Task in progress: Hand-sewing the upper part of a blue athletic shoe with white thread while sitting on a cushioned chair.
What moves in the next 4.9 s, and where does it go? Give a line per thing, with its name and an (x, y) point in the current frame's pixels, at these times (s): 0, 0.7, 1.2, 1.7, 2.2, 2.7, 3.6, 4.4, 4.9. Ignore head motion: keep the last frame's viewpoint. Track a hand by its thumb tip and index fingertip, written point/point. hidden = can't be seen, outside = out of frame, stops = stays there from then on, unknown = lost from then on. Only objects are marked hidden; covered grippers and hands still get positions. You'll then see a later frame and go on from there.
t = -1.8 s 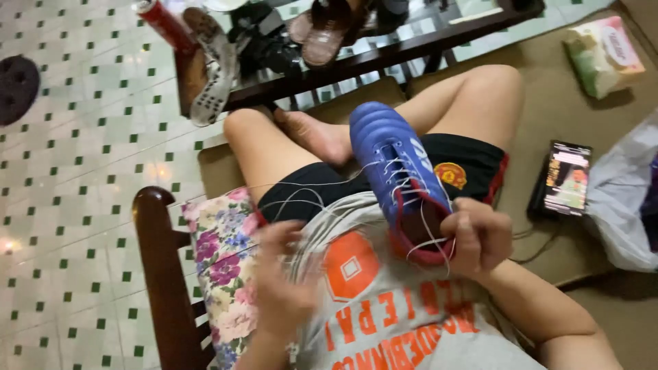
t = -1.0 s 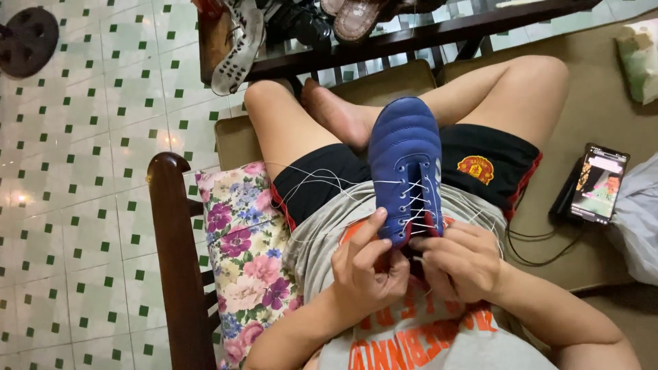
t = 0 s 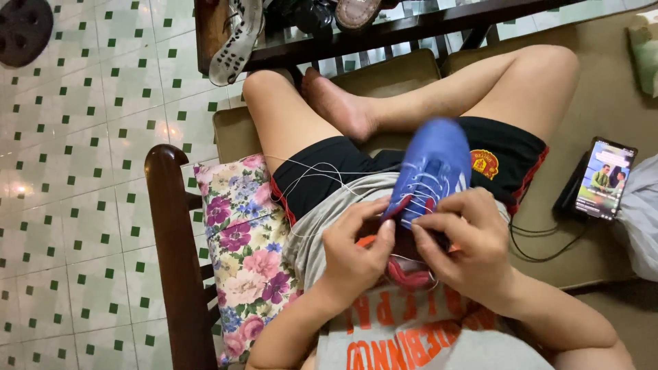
blue athletic shoe: (427, 195) (422, 223) (422, 221) (418, 225) (417, 226) (416, 225) (429, 232) (432, 238) (444, 243)
white thread: (422, 200) (419, 208) (417, 206) (406, 211) (409, 214) (411, 211) (445, 251) (441, 248) (440, 247)
left hand: (387, 222)/(388, 205) (391, 217)/(397, 213) (392, 219)/(399, 213) (391, 219)/(398, 209) (392, 220)/(398, 210) (393, 224)/(398, 212) (422, 267)/(427, 249) (429, 265)/(422, 264) (417, 246)/(409, 239)
right hand: (414, 225)/(420, 220) (421, 223)/(430, 225) (421, 218)/(429, 219) (408, 214)/(417, 218) (411, 215)/(421, 221) (405, 219)/(415, 225) (451, 278)/(455, 268) (438, 284)/(446, 273) (452, 276)/(451, 256)

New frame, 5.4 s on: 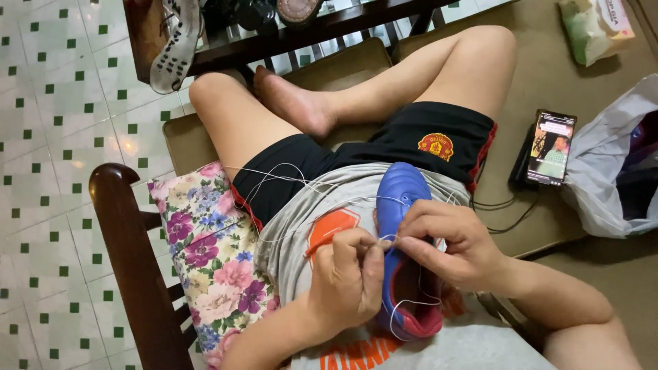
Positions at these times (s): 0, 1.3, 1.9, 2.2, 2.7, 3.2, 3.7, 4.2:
blue athletic shoe: (405, 250) (353, 210) (352, 220) (354, 221) (356, 225) (367, 218) (360, 235) (375, 217)
white thread: (389, 238) (368, 203) (359, 234) (365, 233) (367, 232) (367, 218) (370, 238) (359, 211)
left hand: (377, 251)/(368, 242) (321, 244)/(326, 223) (334, 253)/(339, 236) (337, 252)/(346, 236) (339, 255)/(346, 237) (339, 254)/(338, 230) (346, 257)/(338, 228) (349, 255)/(347, 232)
right hand: (402, 242)/(401, 247) (538, 16)/outside (364, 228)/(360, 227) (365, 219)/(368, 219) (366, 211)/(368, 214) (368, 129)/(353, 129) (366, 230)/(369, 234) (342, 97)/(349, 95)

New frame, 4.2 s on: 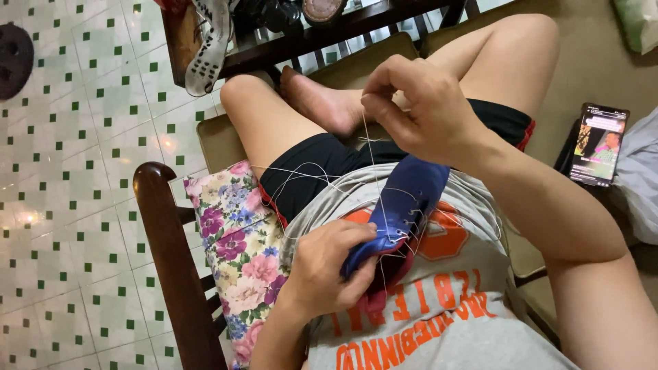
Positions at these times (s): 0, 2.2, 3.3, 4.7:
blue athletic shoe: (401, 218) (411, 215) (407, 225) (420, 197)
white thread: (385, 211) hidden (408, 217) (408, 202)
left hand: (373, 255)/(372, 232) (386, 250)/(392, 227) (383, 255)/(384, 242) (415, 249)/(384, 197)

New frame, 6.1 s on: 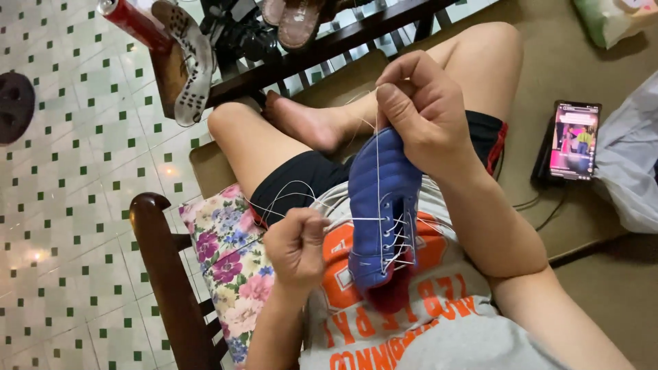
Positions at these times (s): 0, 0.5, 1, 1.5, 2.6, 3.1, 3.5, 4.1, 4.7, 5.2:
blue athletic shoe: (385, 214) (385, 215) (391, 214) (361, 232) (361, 224) (359, 237) (355, 234) (354, 225) (345, 228) (348, 221)
white thread: (378, 218) (375, 221) (392, 217) (355, 236) (347, 222) (348, 229) (346, 232) (326, 243) (284, 277) (288, 284)
left hand: (316, 220)/(326, 227) (163, 257)/(189, 270) (146, 310)/(142, 308) (322, 153)/(348, 129) (333, 165)/(345, 132) (344, 171)/(352, 155) (347, 179)/(353, 177) (314, 166)/(322, 165) (204, 77)/(220, 83) (117, 12)/(135, 32)
right hand: (378, 88)/(382, 89) (370, 88)/(373, 90) (389, 82)/(392, 84) (339, 100)/(336, 95) (320, 83)/(325, 81) (319, 84)/(323, 82) (325, 95)/(328, 88) (357, 175)/(352, 155) (358, 181)/(350, 164) (361, 169)/(355, 155)

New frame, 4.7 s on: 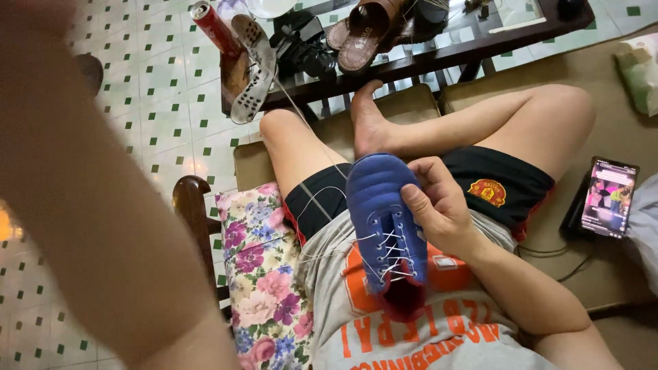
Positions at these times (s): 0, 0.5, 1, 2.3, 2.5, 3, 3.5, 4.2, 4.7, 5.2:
blue athletic shoe: (388, 228) (391, 224) (378, 237) (411, 252) (412, 250) (437, 258) (442, 263) (434, 260) (416, 218) (392, 221)
white thread: (355, 242) (353, 251) (355, 270) (350, 177) (358, 182) (367, 224) (373, 241) (397, 238) (390, 256) (390, 252)
left hand: (332, 69)/(341, 75) (283, 13)/(291, 29) (216, 20)/(228, 50) (348, 176)/(353, 181) (359, 184)/(366, 189) (336, 226)/(344, 231) (326, 241)/(328, 240) (390, 192)/(393, 192) (348, 227)/(350, 230) (589, 357)/(603, 358)
right hand: (408, 187)/(401, 172) (413, 177)/(407, 165) (377, 180)/(361, 191) (389, 191)/(358, 194) (389, 193)/(352, 185) (426, 191)/(383, 182) (433, 204)/(389, 200) (415, 211)/(398, 220) (417, 152)/(399, 158) (408, 166)/(390, 162)

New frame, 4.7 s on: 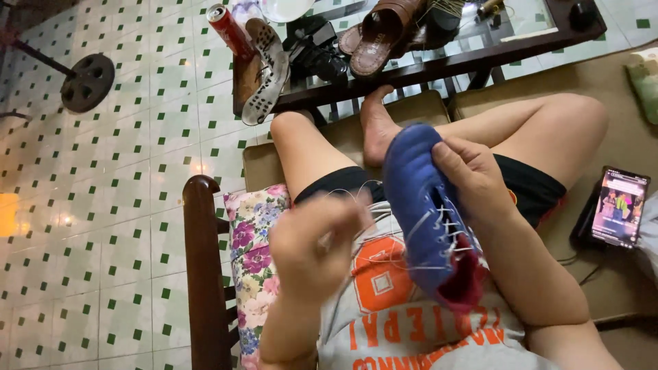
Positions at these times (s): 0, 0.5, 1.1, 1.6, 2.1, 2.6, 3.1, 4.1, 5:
blue athletic shoe: (432, 214) (408, 215) (404, 218) (406, 219) (410, 215) (412, 221) (412, 226) stops
white thread: (411, 247) (399, 251) (386, 245) (385, 234) (398, 234) (404, 244) (412, 250) stops
left hand: (369, 217)/(371, 219) (603, 360)/(617, 361) (364, 246)/(375, 240) (374, 237)/(374, 239) (397, 239)/(393, 240) (403, 254)/(402, 234) (400, 251)/(411, 242) (398, 248)/(393, 248) (395, 248)/(391, 253)
right hand: (434, 148)/(415, 154) (425, 161)/(406, 157) (431, 186)/(441, 155) (424, 224)/(409, 215) (411, 244)/(407, 238) (416, 243)/(413, 244) (420, 247)/(416, 253) (422, 250)/(415, 237) (422, 250)/(413, 242)

